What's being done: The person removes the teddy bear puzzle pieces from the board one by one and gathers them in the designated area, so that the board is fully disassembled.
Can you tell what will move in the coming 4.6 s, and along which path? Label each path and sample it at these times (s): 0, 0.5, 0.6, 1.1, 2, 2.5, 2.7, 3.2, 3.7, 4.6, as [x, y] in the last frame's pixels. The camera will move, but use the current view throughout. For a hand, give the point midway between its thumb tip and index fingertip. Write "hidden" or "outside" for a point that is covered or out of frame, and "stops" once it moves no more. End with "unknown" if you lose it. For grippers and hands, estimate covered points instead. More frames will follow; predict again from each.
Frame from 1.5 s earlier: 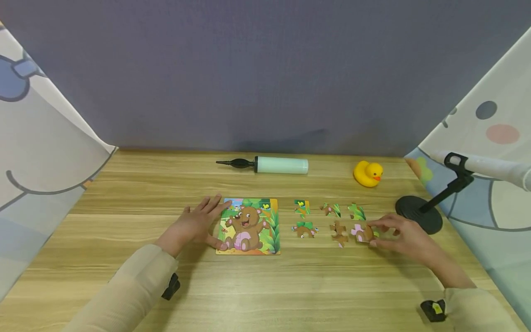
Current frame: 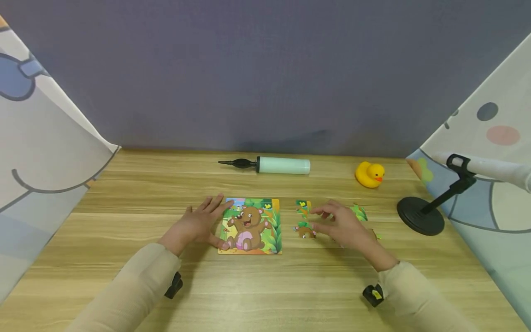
corner puzzle piece with blue sky: [234, 207] [234, 207] [234, 207] [234, 207] [235, 207] [235, 207] [235, 207] [245, 205] [264, 213] [310, 252]
right hand: [312, 223] [266, 223] [262, 222] [240, 222] [237, 213] [239, 213] [240, 213] [246, 209] [267, 217] [316, 257]

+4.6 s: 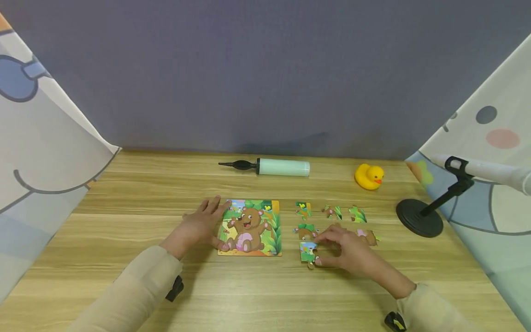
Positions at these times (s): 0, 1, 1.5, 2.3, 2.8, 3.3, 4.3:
puzzle piece with bear arm and mouth: [236, 225] [236, 225] [236, 225] [236, 225] [235, 224] [236, 223] [249, 216]
right hand: [315, 258] [293, 250] [256, 235] [236, 232] [235, 226] [236, 223] [246, 224]

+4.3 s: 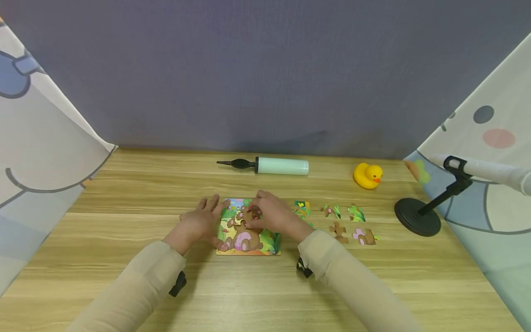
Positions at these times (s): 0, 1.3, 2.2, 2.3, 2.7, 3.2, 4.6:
puzzle piece with bear arm and mouth: [248, 216] [324, 233] [347, 260] stops
right hand: [245, 224] [320, 241] [353, 268] [353, 268] [343, 256] [294, 243] [236, 248]

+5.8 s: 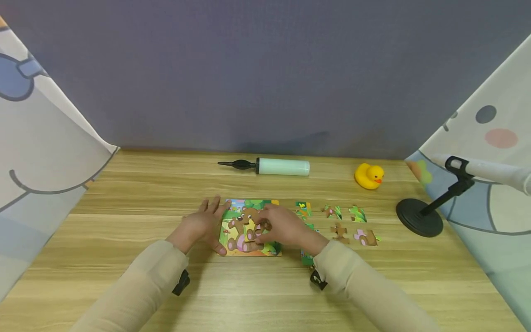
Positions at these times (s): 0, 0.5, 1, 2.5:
yellow corner puzzle piece with bear foot: [251, 234] [282, 231] [318, 232] hidden
right hand: [254, 239] [281, 237] [325, 239] unknown

